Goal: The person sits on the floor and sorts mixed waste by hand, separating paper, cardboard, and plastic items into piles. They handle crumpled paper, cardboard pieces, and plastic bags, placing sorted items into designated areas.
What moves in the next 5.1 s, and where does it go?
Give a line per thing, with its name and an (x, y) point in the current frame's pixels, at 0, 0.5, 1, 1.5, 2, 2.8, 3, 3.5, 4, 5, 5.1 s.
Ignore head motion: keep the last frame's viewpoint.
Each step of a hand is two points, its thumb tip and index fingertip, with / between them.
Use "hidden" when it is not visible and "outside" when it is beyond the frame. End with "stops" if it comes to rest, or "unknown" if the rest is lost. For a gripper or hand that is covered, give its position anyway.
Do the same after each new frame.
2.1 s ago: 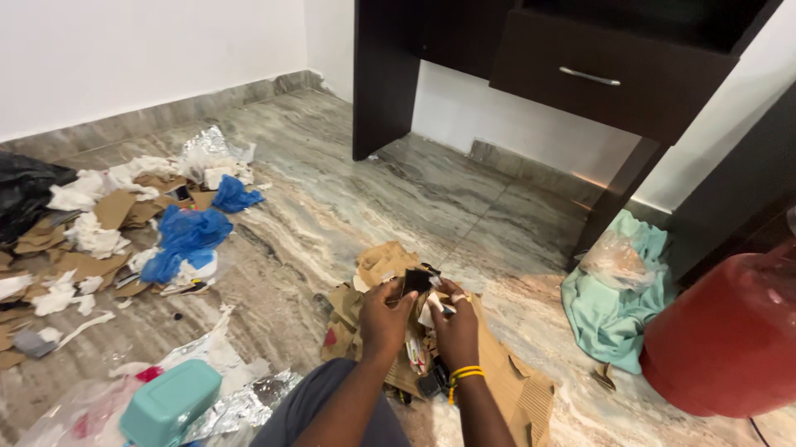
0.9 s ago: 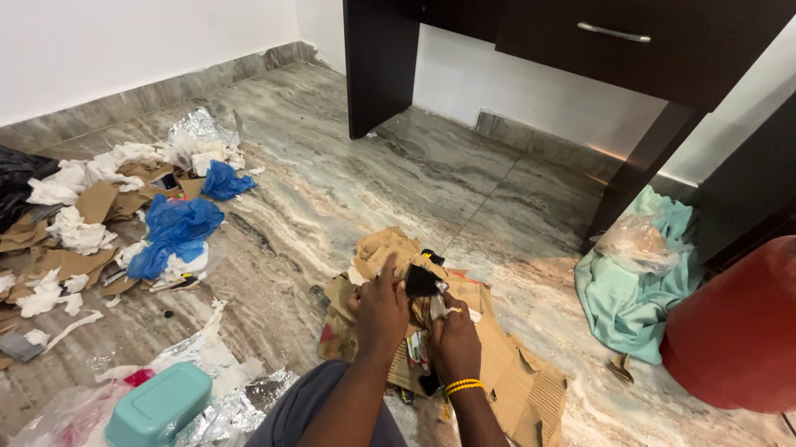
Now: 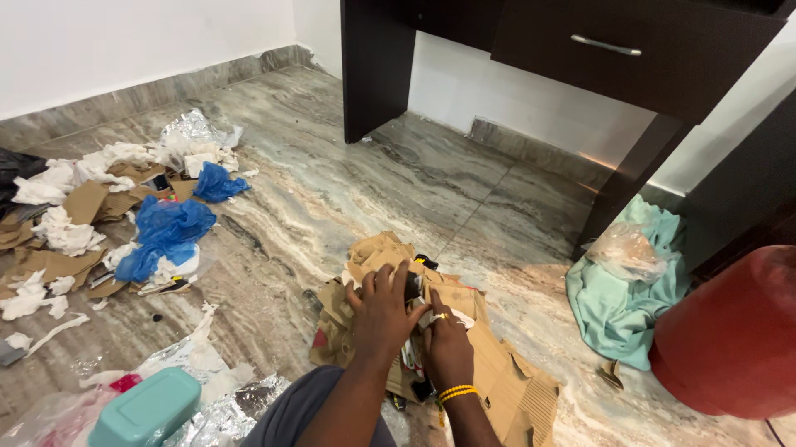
left hand: (425, 305)/(403, 263) (420, 290)/(409, 271) (415, 315)/(415, 277) (366, 311)/(373, 261) (366, 333)/(355, 322) (371, 317)/(363, 319) (368, 319)/(356, 324) (380, 321)/(375, 274) (278, 345)/(279, 284) outside outside
right hand: (427, 328)/(430, 296) (421, 321)/(428, 294) (417, 332)/(429, 295) (421, 339)/(432, 322) (414, 445)/(418, 424) (428, 438)/(426, 412) outside/(413, 433) (401, 400)/(400, 391) (327, 331)/(315, 280) (45, 400)/(29, 380) (35, 398)/(21, 378)

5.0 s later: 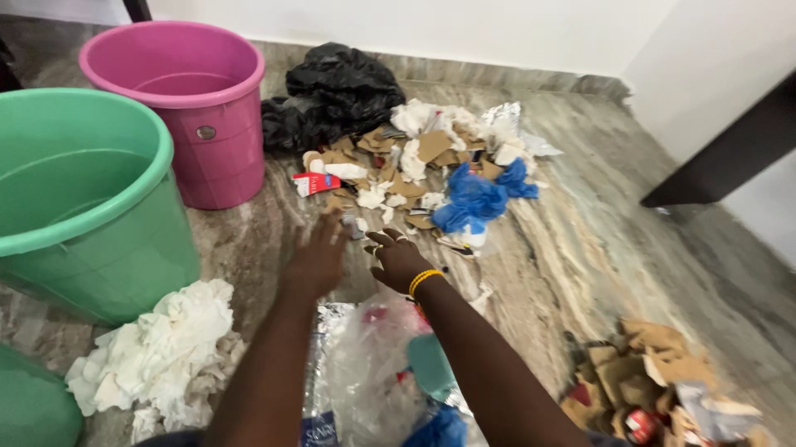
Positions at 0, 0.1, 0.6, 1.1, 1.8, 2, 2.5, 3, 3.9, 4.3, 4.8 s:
small gray card scrap: (353, 226) (353, 226) (378, 229) (409, 232) (618, 317) (695, 355) (716, 393) hidden hidden hidden hidden
left hand: (345, 269)/(349, 224) (345, 275)/(352, 225) (328, 266)/(327, 224) (415, 245)/(384, 194) (619, 319)/(617, 311) (691, 365)/(694, 354) (699, 414)/(698, 381) (553, 303)/(561, 278) (357, 247)/(358, 207) (368, 245)/(377, 206) (360, 259)/(365, 218)
right hand: (375, 272)/(370, 251) (365, 265)/(360, 244) (369, 245)/(373, 233) (434, 241)/(432, 236) (669, 338)/(664, 318) (749, 371)/(742, 356) (786, 419)/outside (712, 343)/(707, 327) (415, 252)/(408, 241) (429, 257)/(425, 243) (422, 235)/(424, 229)

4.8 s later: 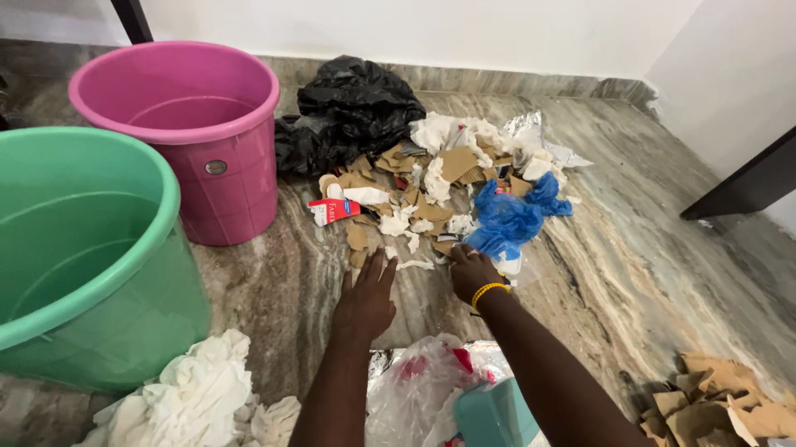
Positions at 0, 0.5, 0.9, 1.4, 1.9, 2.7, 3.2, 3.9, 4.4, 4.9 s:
gray and white printed card: (460, 225) (459, 222) (464, 229) (489, 295) (684, 399) outside hidden hidden hidden hidden
left hand: (389, 305)/(393, 258) (388, 304)/(392, 258) (402, 268)/(381, 229) (490, 298)/(484, 276) (693, 413)/(682, 411) outside outside (570, 354)/(592, 302) (388, 269)/(395, 239) (340, 256)/(328, 223)
right hand: (452, 272)/(453, 265) (472, 234)/(474, 224) (476, 248)/(479, 235) (518, 310)/(513, 300) (738, 419)/(742, 403) outside outside (637, 367)/(605, 317) (452, 312)/(438, 288) (379, 261)/(373, 251)

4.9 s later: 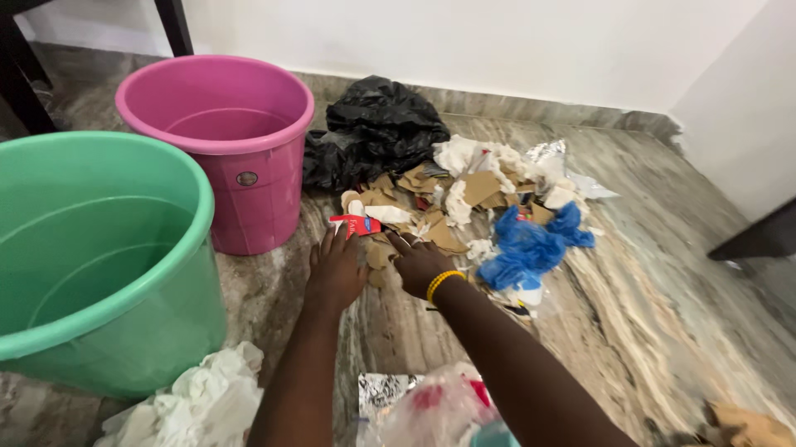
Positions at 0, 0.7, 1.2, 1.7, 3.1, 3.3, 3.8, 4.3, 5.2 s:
red carton piece: (356, 225) (356, 225) (360, 215) (474, 223) outside outside outside stops
left hand: (364, 268)/(354, 232) (360, 275)/(346, 238) (356, 271)/(333, 233) (435, 244)/(403, 206) outside outside outside (590, 355)/(595, 291) (381, 306)/(371, 249)
right hand: (404, 276)/(398, 264) (377, 259)/(388, 247) (371, 248)/(389, 243) (494, 235)/(492, 227) outside outside outside (786, 446)/(769, 421) (466, 281)/(465, 277)

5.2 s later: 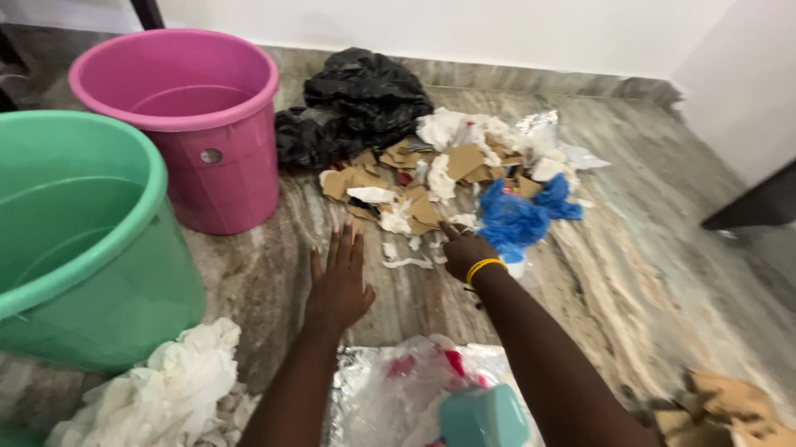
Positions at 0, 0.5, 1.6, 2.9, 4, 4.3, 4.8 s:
corrugated cardboard strip: (423, 212) (463, 205) (646, 304) outside outside outside outside
left hand: (368, 288)/(355, 233) (372, 292)/(355, 238) (649, 344)/(638, 334) outside outside outside outside/(615, 436)
right hand: (455, 262)/(454, 258) (465, 229)/(465, 212) (674, 351)/(686, 285) outside outside outside outside

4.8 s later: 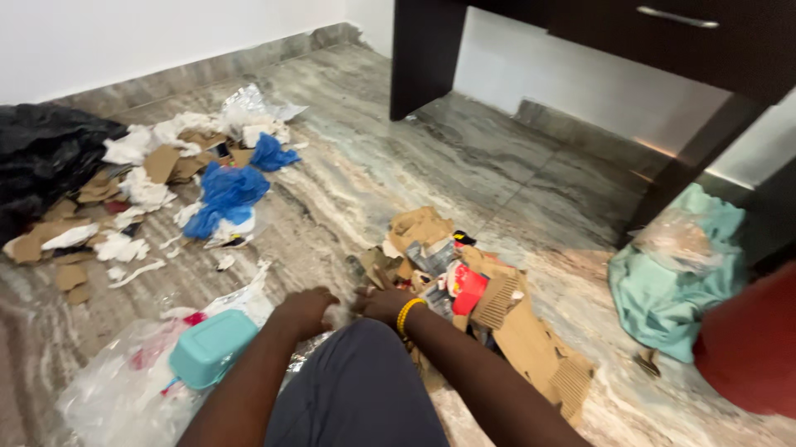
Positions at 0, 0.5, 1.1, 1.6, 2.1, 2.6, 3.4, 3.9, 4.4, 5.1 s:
red carton piece: (466, 288) (466, 288) (459, 277) (431, 249) (456, 244) (462, 267) (462, 267) (462, 267) (462, 267) hidden
corrugated cardboard strip: (496, 298) (496, 298) (488, 279) (460, 248) (499, 253) (513, 262) (513, 262) (513, 262) (513, 262) hidden
large creased cardboard piece: (560, 382) (560, 382) (560, 382) (560, 382) (526, 348) (534, 348) (523, 343) (527, 338) (565, 337) (451, 252)
small brown cardboard scrap: (647, 363) (647, 363) (647, 363) (647, 363) (647, 363) (618, 348) (546, 333) (542, 321) hidden hidden
pile of torn cardboard pieces: (454, 292) (454, 292) (446, 286) (424, 267) (443, 264) (436, 267) stops
left hand: (329, 332)/(333, 302) (361, 318)/(358, 298) (397, 326)/(434, 254) (365, 283)/(402, 236) (410, 314)/(479, 277) (479, 393)/(533, 343) (471, 385)/(506, 371) (476, 375)/(500, 352) (465, 354)/(475, 329) (426, 257)/(409, 244)
right hand: (364, 327)/(356, 322) (421, 333)/(427, 326) (462, 381)/(476, 325) (450, 337)/(456, 281) (507, 376)/(524, 328) (584, 361)/(594, 355) (548, 349)/(550, 335) (534, 346)/(547, 319) (599, 342)/(582, 326) (476, 273)/(488, 248)

